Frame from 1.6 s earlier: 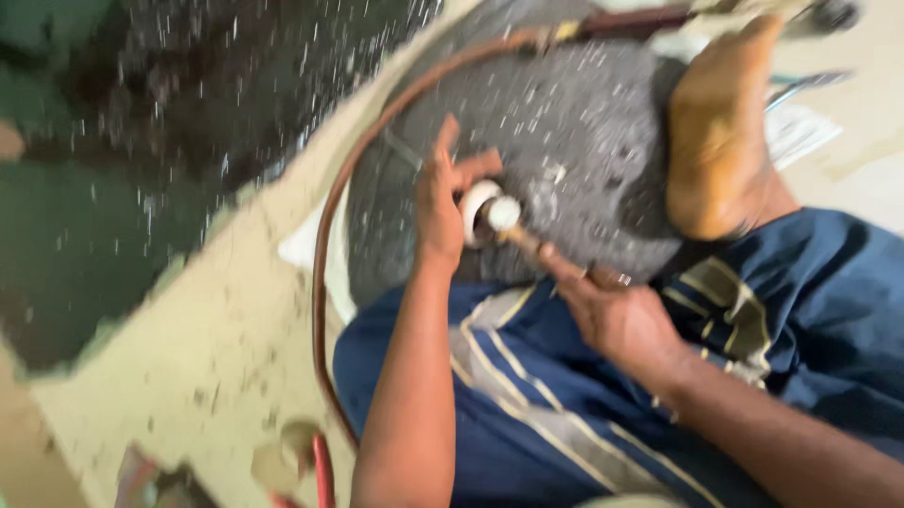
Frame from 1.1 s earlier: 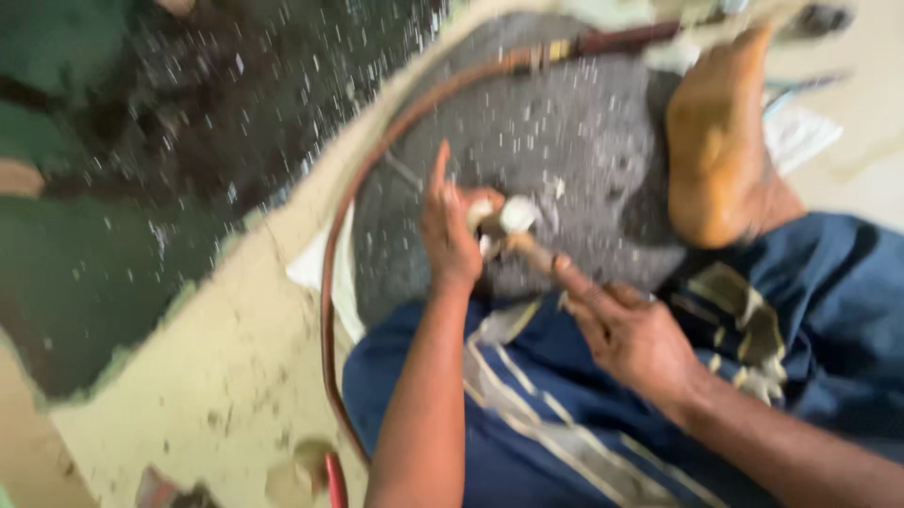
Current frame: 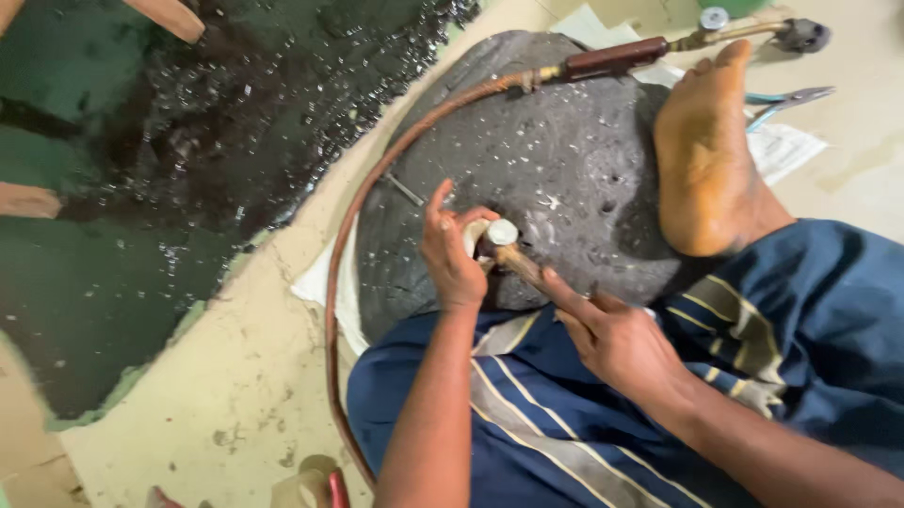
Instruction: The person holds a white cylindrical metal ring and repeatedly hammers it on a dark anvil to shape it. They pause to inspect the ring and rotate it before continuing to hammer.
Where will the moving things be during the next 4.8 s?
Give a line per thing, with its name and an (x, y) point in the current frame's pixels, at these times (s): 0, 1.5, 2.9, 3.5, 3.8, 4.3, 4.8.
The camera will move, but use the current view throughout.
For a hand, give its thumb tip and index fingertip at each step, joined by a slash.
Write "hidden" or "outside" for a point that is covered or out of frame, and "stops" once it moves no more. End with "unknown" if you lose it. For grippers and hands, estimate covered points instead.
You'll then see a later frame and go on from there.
wooden-handled hammer: (537, 278) (569, 279) (541, 289) stops
right hand: (565, 323)/(554, 277) (580, 322)/(579, 275) (567, 330)/(552, 283) (565, 327)/(553, 279) (575, 328)/(547, 282) (569, 327)/(565, 281) (561, 328)/(549, 281)

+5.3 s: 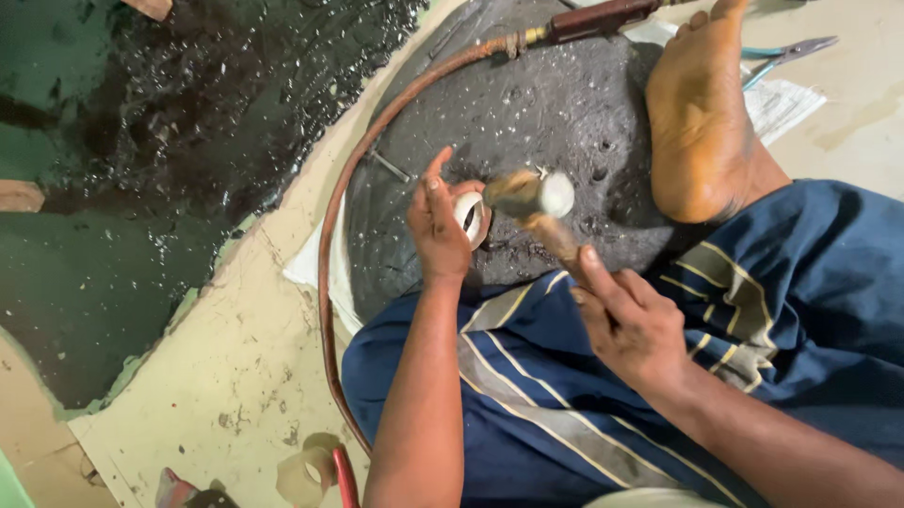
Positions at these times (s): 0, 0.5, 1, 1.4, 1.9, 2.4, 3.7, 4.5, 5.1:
wooden-handled hammer: (571, 254) (530, 251) (533, 258) (530, 255) (531, 252) (531, 256) (566, 252) (532, 255) (543, 268)
left hand: (431, 176)/(451, 150) (431, 181)/(431, 142) (427, 181)/(437, 145) (422, 175)/(420, 126) (430, 188)/(420, 145) (430, 177)/(442, 141) (433, 182)/(440, 149) (423, 174)/(441, 145) (433, 180)/(449, 145)
right hand: (570, 288)/(568, 244) (561, 288)/(543, 241) (556, 300)/(543, 254) (561, 302)/(548, 258) (560, 294)/(542, 249) (566, 302)/(554, 258) (581, 298)/(586, 246) (551, 288)/(534, 238) (563, 297)/(550, 249)

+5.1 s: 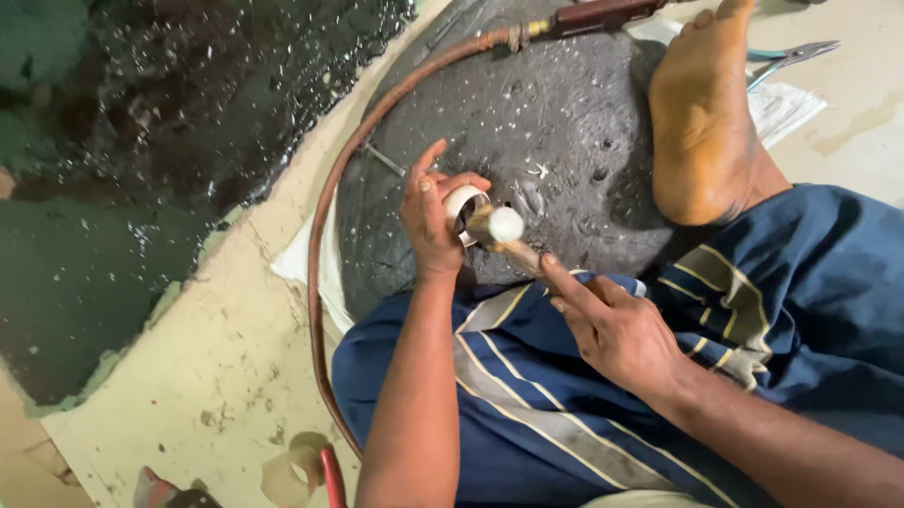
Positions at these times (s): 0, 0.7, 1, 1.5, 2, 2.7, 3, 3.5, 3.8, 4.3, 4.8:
white metal ring: (466, 214) (468, 215) (481, 197) (480, 198) (478, 200) (471, 204) (465, 206) (476, 201) (479, 202) (481, 203) (473, 206)
wooden-handled hammer: (540, 268) (535, 249) (544, 236) (616, 201) (543, 233) (554, 227) (540, 230) (544, 225) (547, 236) stops
left hand: (430, 176)/(447, 140) (420, 174)/(439, 136) (427, 140)/(470, 115) (431, 160)/(456, 123) (432, 171)/(440, 129) (427, 166)/(432, 126) (426, 176)/(415, 128) (440, 174)/(433, 129) (435, 173)/(430, 129) (424, 164)/(449, 130) (415, 171)/(427, 129)
right hand: (559, 298)/(548, 249) (564, 291)/(548, 239) (568, 266)/(547, 225) (610, 241)/(605, 194) (574, 258)/(550, 220) (579, 249)/(559, 210) (575, 257)/(548, 222) (585, 261)/(561, 221) (573, 261)/(553, 221) (593, 261)/(572, 224) (573, 264)/(550, 226)

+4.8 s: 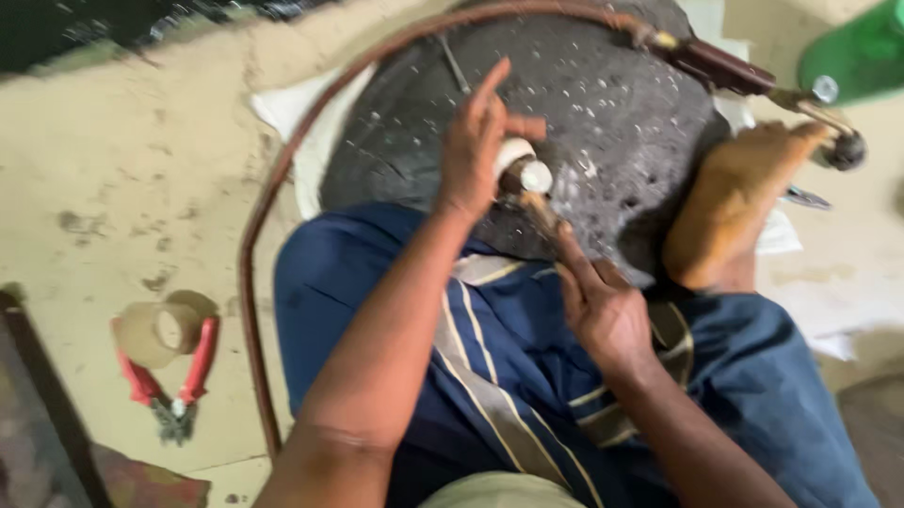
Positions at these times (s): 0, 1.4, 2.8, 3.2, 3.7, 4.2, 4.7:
wooden-handled hammer: (554, 236) (562, 229) (552, 229) (581, 239) (564, 241) (543, 239) (542, 240)
left hand: (490, 97)/(512, 66) (501, 110)/(509, 70) (498, 100)/(521, 89) (498, 118)/(505, 83) (490, 99)/(514, 82) (502, 123)/(500, 79) (504, 113)/(515, 83)
right hand: (561, 269)/(565, 224) (568, 272)/(583, 228) (563, 278)/(577, 235) (570, 280)/(593, 235) (565, 280)/(583, 237) (546, 282)/(558, 232) (553, 288)/(565, 242)

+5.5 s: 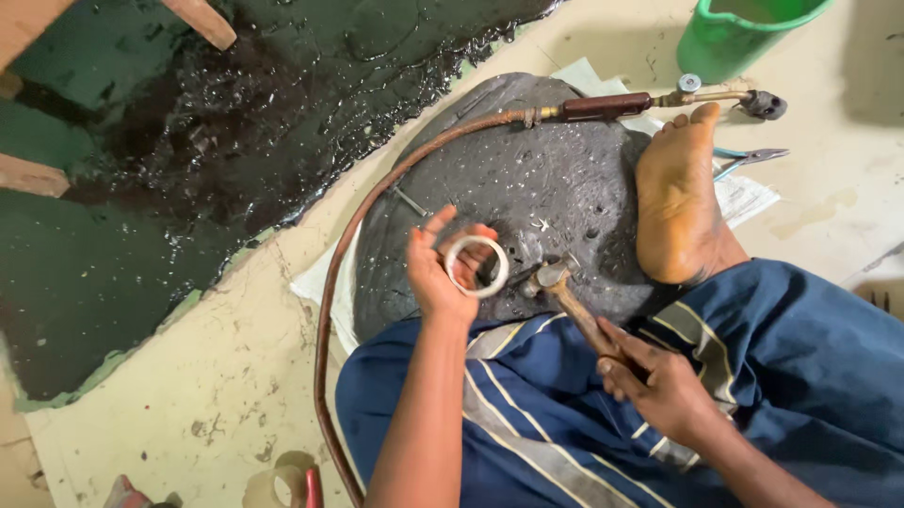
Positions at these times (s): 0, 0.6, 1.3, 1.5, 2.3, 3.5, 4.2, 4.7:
white metal ring: (476, 265) (585, 451) outside outside outside outside outside outside
wooden-handled hammer: (579, 313) (610, 335) stops
left hand: (413, 230)/(450, 210) (529, 371)/(576, 345) outside outside/(652, 500) outside/(629, 463) outside/(622, 487) outside/(626, 501) outside/(609, 466)
right hand: (599, 366)/(600, 314) outside/(588, 399) outside/(666, 487) outside/(676, 499) outside/(679, 484) outside outside outside/(683, 503)

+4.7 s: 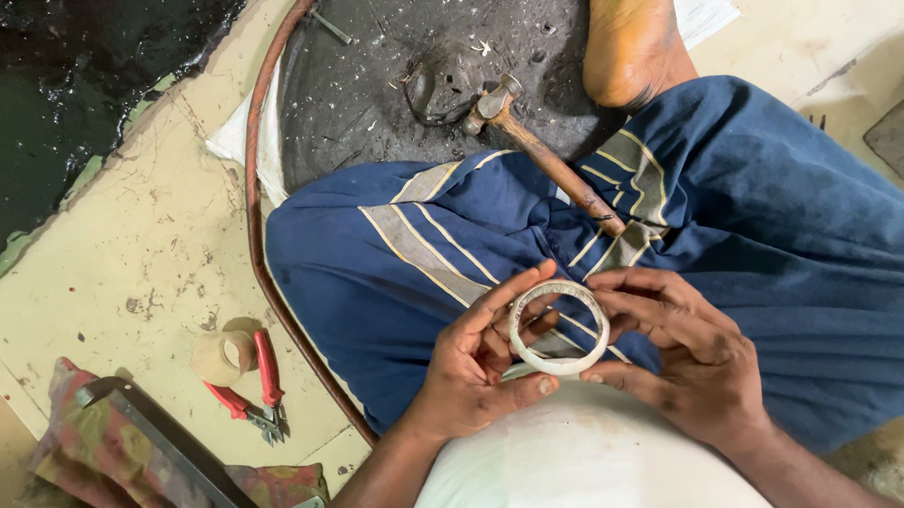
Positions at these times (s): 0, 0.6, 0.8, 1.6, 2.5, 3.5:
white metal ring: (559, 327) (553, 324) (558, 324) (558, 304) (335, 119) (359, 136)
wooden-handled hammer: (544, 157) (544, 157) (544, 157) (544, 157) (548, 136) (453, 0)
left hand: (552, 387)/(533, 272) (568, 378)/(543, 266) (564, 377)/(548, 272) (551, 359)/(532, 267) (284, 106)/(328, 83) (317, 100)/(372, 91)
right hand: (592, 372)/(598, 295) (594, 365)/(596, 301) (594, 367)/(591, 307) (599, 307)/(586, 265) (605, 197)/(612, 153) (516, 29)/outside

